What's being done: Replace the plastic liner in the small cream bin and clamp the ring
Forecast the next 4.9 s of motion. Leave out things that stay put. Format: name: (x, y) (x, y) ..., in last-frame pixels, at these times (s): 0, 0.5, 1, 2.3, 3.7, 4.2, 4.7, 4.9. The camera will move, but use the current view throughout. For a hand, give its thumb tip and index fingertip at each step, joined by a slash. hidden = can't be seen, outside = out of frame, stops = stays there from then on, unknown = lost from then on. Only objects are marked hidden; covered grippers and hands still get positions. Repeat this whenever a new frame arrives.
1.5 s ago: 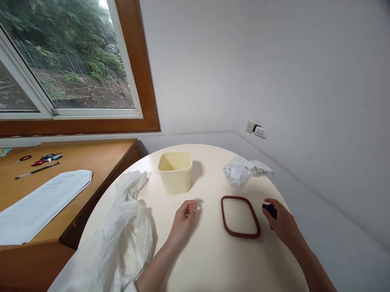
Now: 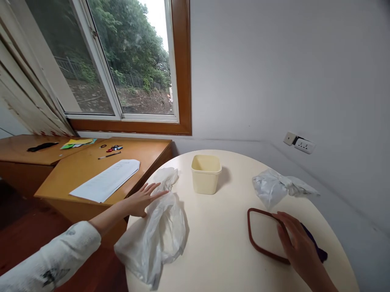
loose white plastic liner: (155, 229) (195, 244) (204, 241) (204, 240) (223, 174) (240, 149) (231, 149) (228, 151)
left hand: (144, 212)/(167, 192) (179, 242)/(192, 218) (188, 247)/(196, 208) (189, 235)/(197, 216) (188, 166)/(192, 166) (212, 157)/(214, 151) (214, 168)/(214, 156) (217, 165)/(215, 153)
right hand: (279, 227)/(273, 216) (217, 227)/(207, 212) (220, 211)/(211, 208) (255, 239)/(249, 242) (258, 188)/(254, 179) (274, 153)/(262, 146) (248, 141)/(240, 142) (236, 146)/(233, 147)

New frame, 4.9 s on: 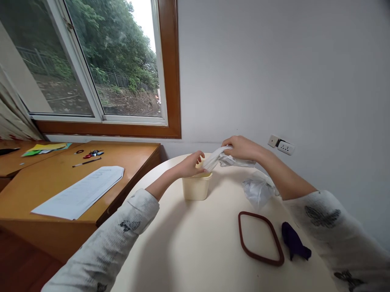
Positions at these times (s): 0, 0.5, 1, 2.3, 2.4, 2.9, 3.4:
loose white plastic liner: (219, 157) (214, 161) (202, 150) (199, 187) (199, 190) (199, 193) (197, 179)
left hand: (208, 172)/(205, 159) (208, 160)/(204, 162) (191, 144)/(187, 147) (163, 176)/(158, 180) (161, 175)/(160, 180) (160, 181)/(163, 180) (163, 163)/(167, 168)
right hand: (227, 152)/(223, 153) (208, 152)/(207, 154) (219, 139)/(218, 139) (238, 179)/(241, 180) (237, 179)/(238, 181) (240, 175)/(237, 174) (228, 164)/(225, 165)

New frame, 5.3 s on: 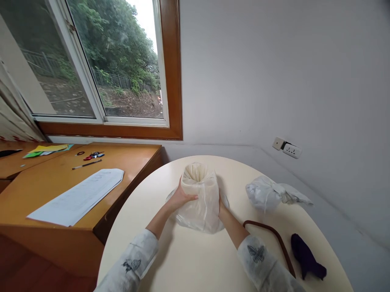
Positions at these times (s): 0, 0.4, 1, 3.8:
small cream bin: (199, 191) (204, 207) (208, 223) (216, 227)
loose white plastic liner: (199, 201) (204, 218) (207, 227) (210, 232)
left hand: (199, 197)/(189, 174) (196, 219)/(190, 183) (198, 216)/(196, 218) (205, 239)/(211, 240)

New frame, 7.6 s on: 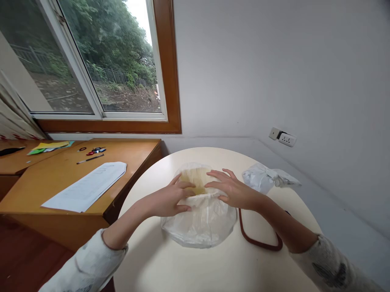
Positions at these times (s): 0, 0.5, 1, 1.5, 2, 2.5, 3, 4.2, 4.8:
brown clamp ring: (260, 227) (260, 227) (260, 227) (257, 223) (254, 202) (220, 171) (198, 172) (199, 178) (199, 178)
left hand: (191, 208)/(196, 199) (184, 166)/(188, 166) (175, 167)/(180, 165) (188, 204)/(195, 193) (185, 195)/(194, 194) (181, 187)/(186, 174) (178, 179)/(179, 164) (177, 185)/(180, 176) (179, 183)/(181, 174)
right hand: (222, 197)/(208, 189) (208, 164)/(201, 162) (222, 165)/(215, 165) (266, 249)/(262, 242) (261, 214)/(261, 219) (234, 191)/(229, 192) (219, 186)/(212, 191) (219, 194)/(210, 188) (218, 194)/(210, 183)

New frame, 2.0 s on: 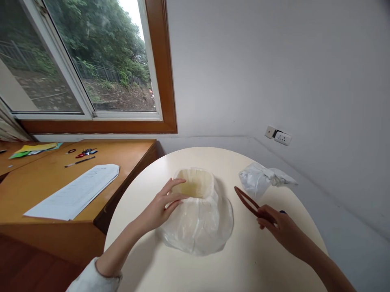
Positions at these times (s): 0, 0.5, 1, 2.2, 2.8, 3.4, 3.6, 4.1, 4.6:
brown clamp ring: (253, 206) (216, 175) (194, 178) (194, 184) (195, 184) stops
left hand: (180, 201)/(189, 199) (175, 192)/(181, 178) (172, 185)/(173, 167) (172, 190)/(175, 180) (173, 187)/(176, 178) (175, 187)/(178, 177) stops
right hand: (260, 218)/(260, 222) (232, 195)/(227, 197) (215, 190)/(209, 195) (216, 198)/(206, 192) (215, 198)/(207, 187) (217, 197)/(209, 188) (217, 197)/(209, 188) (218, 197)/(211, 182) (218, 197)/(216, 176)

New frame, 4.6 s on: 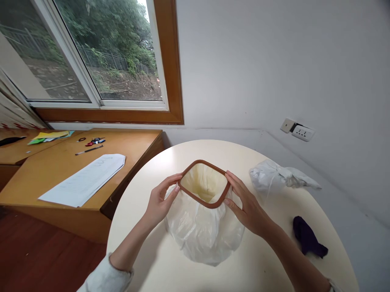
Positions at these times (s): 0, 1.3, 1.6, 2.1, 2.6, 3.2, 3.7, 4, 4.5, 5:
small cream bin: (204, 201) (204, 201) (204, 201) (204, 201) (204, 204) (200, 210) (197, 214) (196, 214) (200, 212) (213, 221)
loose white plastic liner: (205, 223) (205, 223) (205, 223) (205, 223) (205, 225) (200, 232) (196, 238) (195, 238) (204, 236) (215, 241)
brown clamp ring: (204, 184) (205, 183) (204, 184) (204, 184) (205, 185) (200, 193) (197, 197) (196, 196) (198, 194) (209, 201)
left hand: (180, 187)/(183, 177) (175, 191)/(182, 179) (173, 193)/(184, 179) (172, 200)/(187, 186) (175, 207)/(188, 192) (172, 215)/(188, 196) (158, 200)/(174, 185) (159, 202)/(175, 187) (173, 213)/(182, 207) (181, 220)/(193, 201)
right hand: (227, 200)/(226, 175) (233, 197)/(230, 176) (234, 197)/(227, 183) (235, 201)/(226, 186) (234, 207)/(224, 194) (236, 209)/(225, 188) (229, 224)/(217, 204) (229, 220)/(216, 203) (272, 219)/(269, 201) (303, 236)/(299, 220)

